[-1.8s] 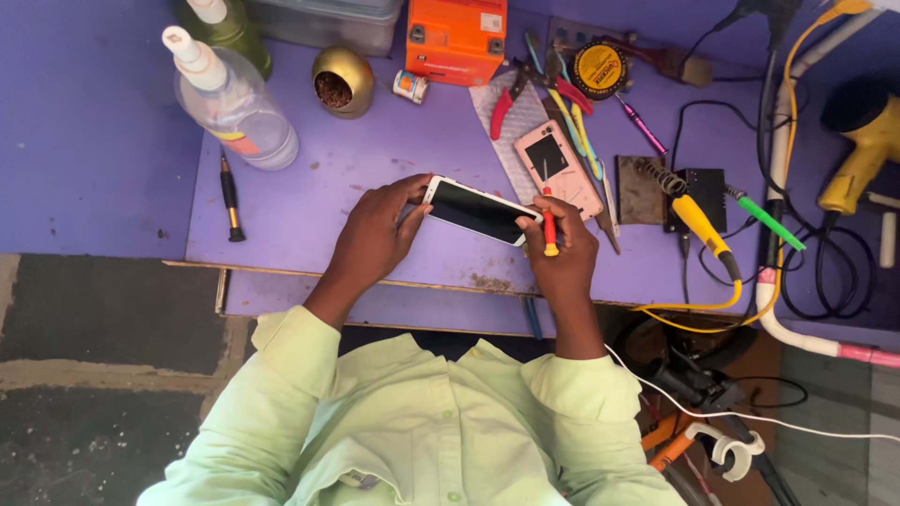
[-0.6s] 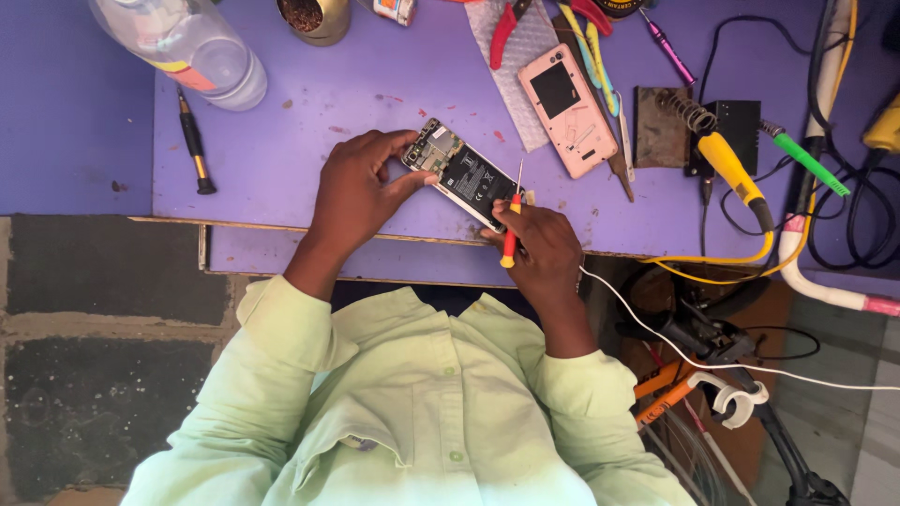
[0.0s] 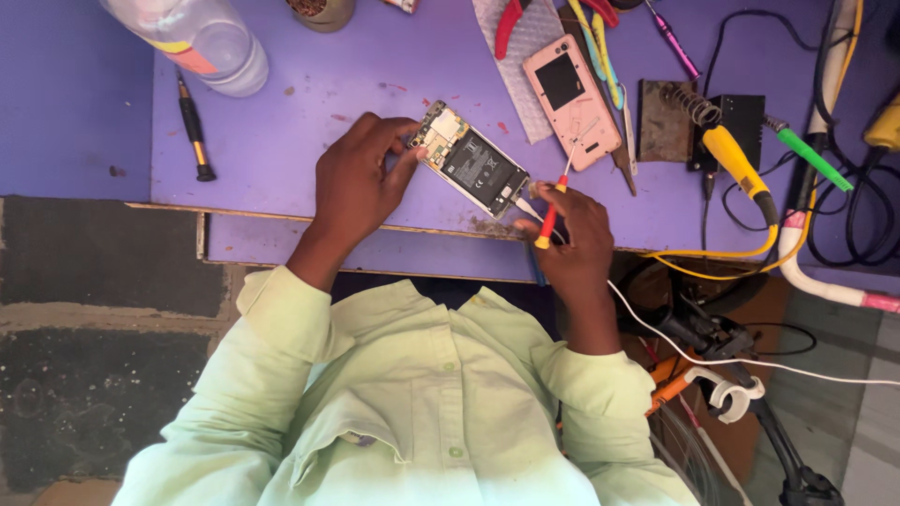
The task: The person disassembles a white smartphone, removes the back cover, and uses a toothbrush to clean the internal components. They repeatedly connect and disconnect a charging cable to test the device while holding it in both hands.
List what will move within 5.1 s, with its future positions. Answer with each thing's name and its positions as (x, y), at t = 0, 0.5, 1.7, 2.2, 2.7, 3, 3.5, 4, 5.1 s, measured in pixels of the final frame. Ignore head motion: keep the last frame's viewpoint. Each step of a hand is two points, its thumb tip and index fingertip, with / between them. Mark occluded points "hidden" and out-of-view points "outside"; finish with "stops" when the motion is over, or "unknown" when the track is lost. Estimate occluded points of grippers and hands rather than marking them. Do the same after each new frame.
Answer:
white smartphone: (470, 159) (460, 155) (470, 158) (474, 158) (471, 157) (467, 159) (474, 161) (465, 160) (454, 98)
red and yellow screwdriver: (553, 211) (551, 215) (549, 220) (549, 219) (549, 220) (549, 220) (559, 219) (568, 213) (520, 204)
left hand: (425, 154)/(417, 122) (423, 161)/(420, 131) (453, 161)/(448, 148) (450, 158)/(441, 141) (449, 182)/(444, 150) (443, 191)/(430, 121) (427, 190)/(438, 100) (415, 141)/(416, 104) (475, 130)/(429, 57)
right hand: (516, 223)/(540, 189) (528, 213)/(539, 199) (524, 218)/(538, 202) (523, 215)/(537, 201) (522, 215)/(536, 201) (522, 215)/(535, 201) (537, 211)/(550, 202) (539, 206)/(562, 191) (489, 194)/(511, 182)

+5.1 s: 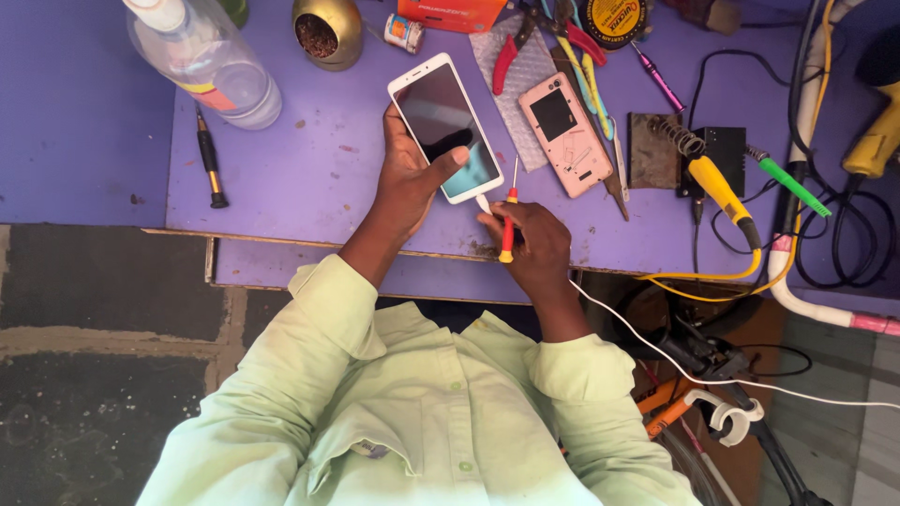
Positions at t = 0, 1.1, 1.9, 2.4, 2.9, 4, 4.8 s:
white smartphone: (444, 128) (439, 133) (444, 132) (458, 134) (459, 140) (464, 131) (467, 134)
red and yellow screwdriver: (509, 225) (529, 158) (538, 147) stops
white charging cable: (682, 372) (688, 388) (687, 366) (690, 366) (688, 366) (711, 380) (704, 394)
left hand: (464, 157)/(420, 91) (461, 154)/(438, 106) (456, 148)/(441, 113) (471, 156)/(467, 129) (473, 162)/(468, 137) (477, 163)/(475, 140) (479, 166)/(477, 133)
right hand: (480, 216)/(499, 205) (519, 178)/(517, 145) (484, 201)/(485, 196) (491, 205)/(488, 206) (492, 206)/(493, 211) stops

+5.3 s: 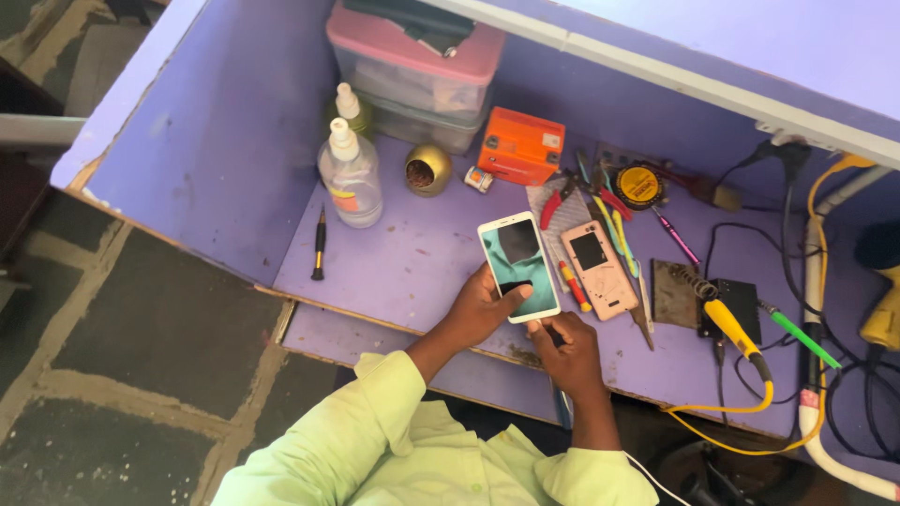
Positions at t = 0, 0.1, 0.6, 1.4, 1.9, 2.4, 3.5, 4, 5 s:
white smartphone: (519, 267) (518, 267) (512, 270) (512, 269) (514, 265) (514, 266) (517, 265) (514, 261) (529, 358)
white charging cable: (657, 484) (657, 486) outside outside outside outside outside outside (711, 482)
left hand: (527, 292)/(526, 268) (526, 291)/(525, 270) (522, 292)/(520, 271) (519, 290)/(519, 269) (521, 288)/(520, 266) (522, 287)/(521, 265) (523, 290)/(526, 281) (534, 277)/(503, 244) (533, 406)/(548, 304)
right hand: (529, 327)/(531, 321) (531, 326)/(531, 320) (526, 327)/(529, 327) (528, 326)/(529, 323) (528, 324)/(529, 319) (528, 323)/(531, 321) (532, 323)/(533, 323) (525, 324)/(532, 320) (579, 459)/(633, 402)

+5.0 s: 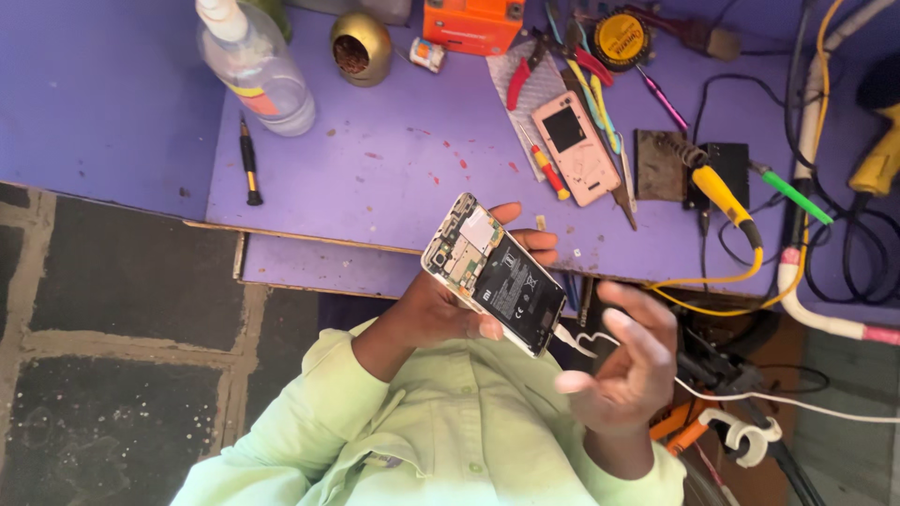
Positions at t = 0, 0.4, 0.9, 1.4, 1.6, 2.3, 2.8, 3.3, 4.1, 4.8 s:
white smartphone: (494, 274) (494, 279) (500, 284) (503, 284) (504, 285) (503, 286) (505, 287) (492, 288) (500, 313) (492, 294)
white charging cable: (703, 396) (698, 404) (700, 403) (701, 399) (700, 396) (699, 396) (700, 397) (697, 395) (734, 384) (697, 379)
left hand: (499, 333)/(515, 204) (504, 348)/(516, 214) (511, 356)/(525, 227) (517, 355)/(520, 230) (520, 356)/(517, 231) (520, 357)/(517, 233) (524, 357)/(526, 254) (512, 357)/(511, 229) (518, 377)/(525, 252) (507, 366)/(514, 236)
right hand: (554, 384)/(616, 313) (472, 375)/(505, 276) (488, 374)/(522, 279) (493, 371)/(519, 275) (497, 371)/(528, 278) (495, 373)/(513, 283) (496, 372)/(510, 283) (484, 370)/(509, 276) (519, 312)/(522, 299) (524, 295)/(534, 282)

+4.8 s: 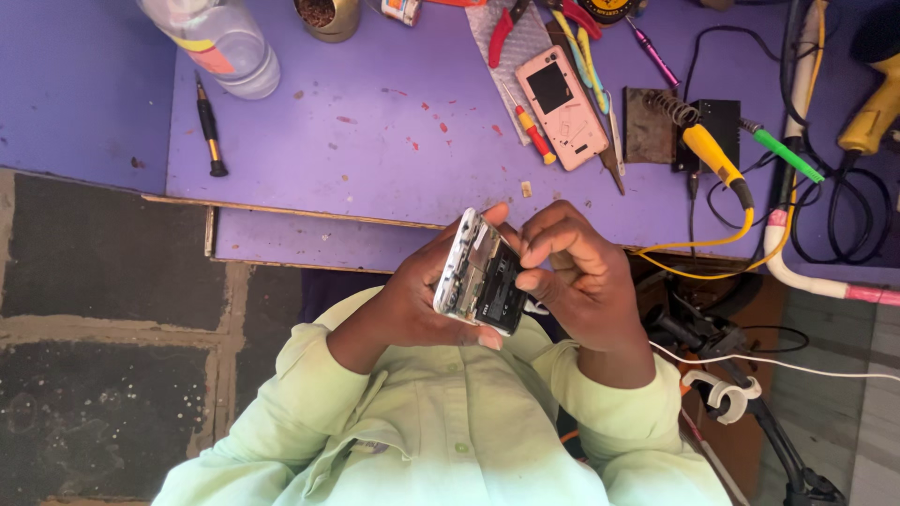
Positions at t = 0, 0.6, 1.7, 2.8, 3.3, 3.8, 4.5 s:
white smartphone: (482, 274) (470, 270) (418, 228) (416, 191) (415, 192) (417, 193) (421, 200)
white charging cable: (696, 361) (692, 367) (543, 390) (505, 329) (496, 326) (496, 330) (497, 334)
teal and yellow toothbrush: (574, 49) (574, 49) (581, 36) outside outside outside outside
left hand: (497, 349)/(506, 212) (477, 337)/(498, 215) (375, 232)/(437, 195) (392, 164)/(429, 147) (396, 165)/(429, 156) (398, 167)/(431, 158) (400, 174)/(434, 163)
right hand: (516, 275)/(527, 261) (489, 270)/(492, 256) (621, 49)/(632, 28) outside outside unknown

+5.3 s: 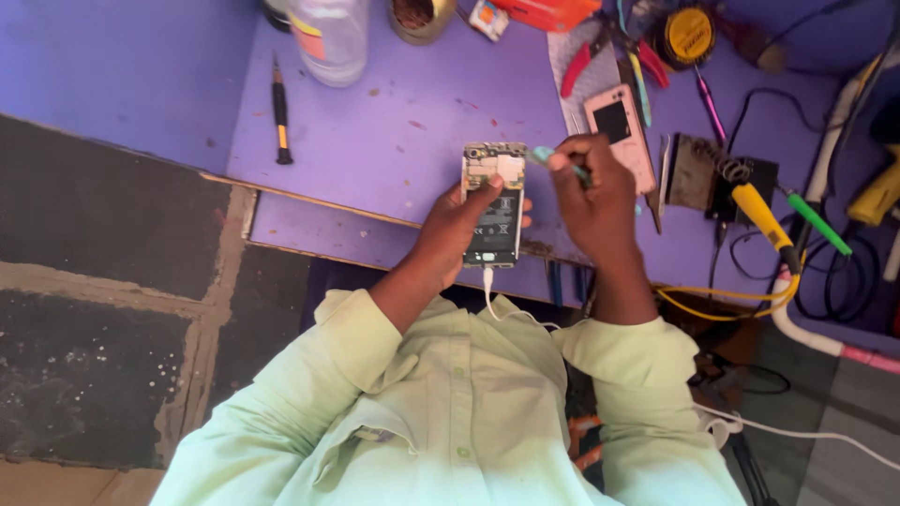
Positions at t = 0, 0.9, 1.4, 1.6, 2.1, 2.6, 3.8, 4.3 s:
white smartphone: (492, 205) (492, 220) (492, 222) stops
teal and yellow toothbrush: (574, 169) (559, 198) (603, 183) (548, 223) (546, 223) (543, 222) (553, 213) (555, 208)
left hand: (496, 178)/(513, 179) (498, 217)/(500, 191) (500, 220)/(500, 196) (505, 218)/(500, 193) (503, 230)/(493, 193) (501, 224)/(496, 196) (495, 205)/(501, 189) (493, 208)/(502, 191)
right hand: (554, 152)/(560, 154) (524, 207)/(524, 202) (572, 178)/(576, 174) (521, 230)/(518, 207) (527, 229)/(507, 206) (533, 227)/(519, 208) (522, 217)/(518, 216) (518, 214)/(514, 217)

